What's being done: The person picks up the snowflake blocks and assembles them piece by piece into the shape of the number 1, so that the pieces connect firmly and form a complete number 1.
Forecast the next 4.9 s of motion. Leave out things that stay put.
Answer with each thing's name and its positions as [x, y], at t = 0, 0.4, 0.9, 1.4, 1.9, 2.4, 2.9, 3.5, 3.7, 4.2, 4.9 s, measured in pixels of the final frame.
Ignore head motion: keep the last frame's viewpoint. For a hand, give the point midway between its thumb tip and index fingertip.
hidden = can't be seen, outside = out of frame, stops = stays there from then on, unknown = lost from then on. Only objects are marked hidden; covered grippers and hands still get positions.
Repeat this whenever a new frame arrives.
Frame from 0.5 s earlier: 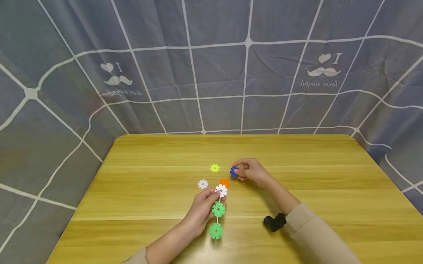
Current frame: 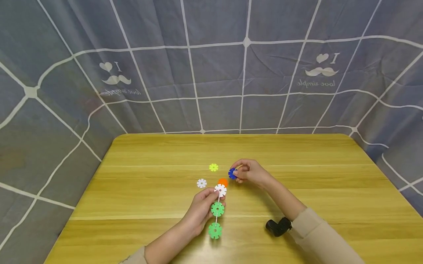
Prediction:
green and white snowflake block chain: [217, 209] [218, 211] [218, 211] [218, 208] [220, 208] [220, 210] [217, 213] [214, 214] [215, 214] [216, 218] [214, 218]
blue snowflake block: [233, 174] [228, 179] [225, 182] [223, 181] [225, 183] [226, 185] [224, 187] [223, 186] [222, 187] [222, 189] [219, 187]
right hand: [231, 172] [226, 177] [223, 180] [218, 177] [222, 177] [221, 180] [221, 184] [220, 183] [220, 183] [219, 186] [223, 182]

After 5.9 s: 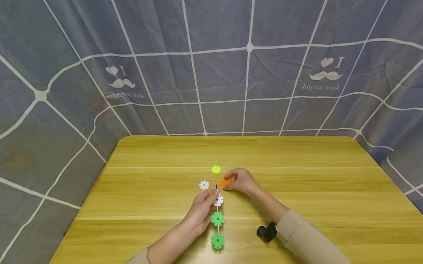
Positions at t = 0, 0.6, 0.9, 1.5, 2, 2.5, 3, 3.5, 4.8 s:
green and white snowflake block chain: [217, 219] [217, 220] [218, 221] [217, 221] [216, 224] [216, 225] [219, 224] [223, 224] [220, 232]
blue snowflake block: [217, 188] [217, 189] [218, 189] [220, 190] [222, 193] [223, 195] [224, 195] [226, 194] [221, 200]
orange snowflake block: [225, 184] [227, 186] [229, 185] [227, 183] [224, 185] [225, 187] [225, 187] [227, 185] [222, 192]

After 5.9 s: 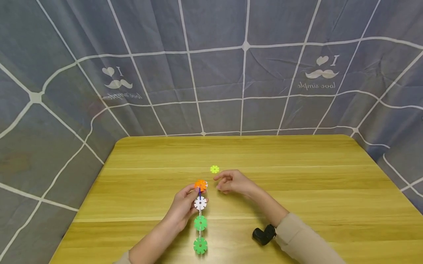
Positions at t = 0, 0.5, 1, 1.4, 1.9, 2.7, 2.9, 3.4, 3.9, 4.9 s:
green and white snowflake block chain: [200, 223] [192, 220] [189, 222] [191, 223] [202, 227] [212, 229] [213, 227] [214, 229] [214, 228] [212, 232]
blue snowflake block: [200, 194] [191, 192] [188, 193] [189, 194] [204, 197] [214, 197] [215, 196] [217, 198] [216, 199] [215, 202]
orange snowflake block: [201, 186] [191, 184] [189, 185] [190, 186] [205, 188] [215, 190] [216, 188] [218, 190] [218, 189] [217, 193]
white snowflake block: [206, 185] [206, 185] [202, 186] [209, 189] [219, 182] [219, 180] [218, 178] [218, 180] [218, 180] [216, 184]
left hand: [198, 189] [189, 188] [186, 189] [188, 189] [203, 191] [214, 192] [214, 191] [216, 192] [215, 192] [215, 196]
right hand: [214, 185] [203, 184] [199, 187] [206, 187] [217, 180] [217, 177] [215, 175] [215, 176] [215, 177] [213, 181]

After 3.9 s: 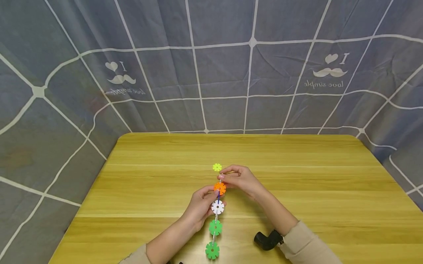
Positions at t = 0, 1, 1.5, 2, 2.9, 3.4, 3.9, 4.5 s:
green and white snowflake block chain: [215, 227] [213, 231] [218, 228] [226, 228] [218, 225] [217, 220] [215, 222] [212, 225]
white snowflake block: [221, 180] [218, 183] [224, 183] [225, 181] [218, 179] [216, 176] [214, 178] [212, 181]
left hand: [218, 191] [217, 195] [222, 191] [225, 182] [218, 179] [214, 176] [213, 179] [211, 182]
right hand: [217, 176] [215, 180] [220, 178] [220, 177] [225, 170] [216, 167] [216, 171] [216, 166]

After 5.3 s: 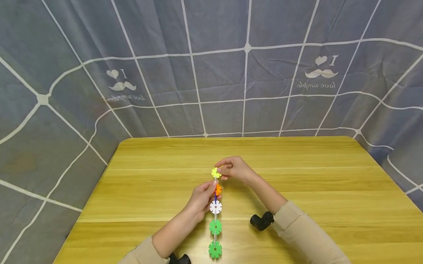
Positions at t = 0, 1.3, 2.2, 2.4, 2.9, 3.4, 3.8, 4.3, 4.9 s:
green and white snowflake block chain: [215, 227] [213, 233] [211, 226] [216, 225] [223, 224] [217, 208] [216, 201] [219, 204] [225, 197]
blue snowflake block: [215, 199] [219, 204] [215, 198] [217, 195] [221, 194] [210, 180] [208, 176] [212, 178] [221, 172]
orange snowflake block: [217, 190] [222, 195] [218, 189] [220, 187] [220, 186] [210, 173] [207, 168] [210, 170] [221, 164]
white snowflake block: [215, 182] [220, 187] [217, 181] [217, 179] [221, 178] [208, 165] [205, 161] [209, 163] [220, 157]
yellow snowflake block: [216, 173] [220, 178] [219, 173] [219, 171] [220, 169] [207, 156] [204, 153] [207, 155] [221, 149]
left hand: [215, 183] [219, 187] [215, 181] [215, 180] [216, 178] [204, 166] [201, 163] [204, 165] [217, 159]
right hand: [214, 169] [217, 176] [218, 171] [219, 171] [220, 168] [219, 179] [219, 192] [221, 200] [227, 196]

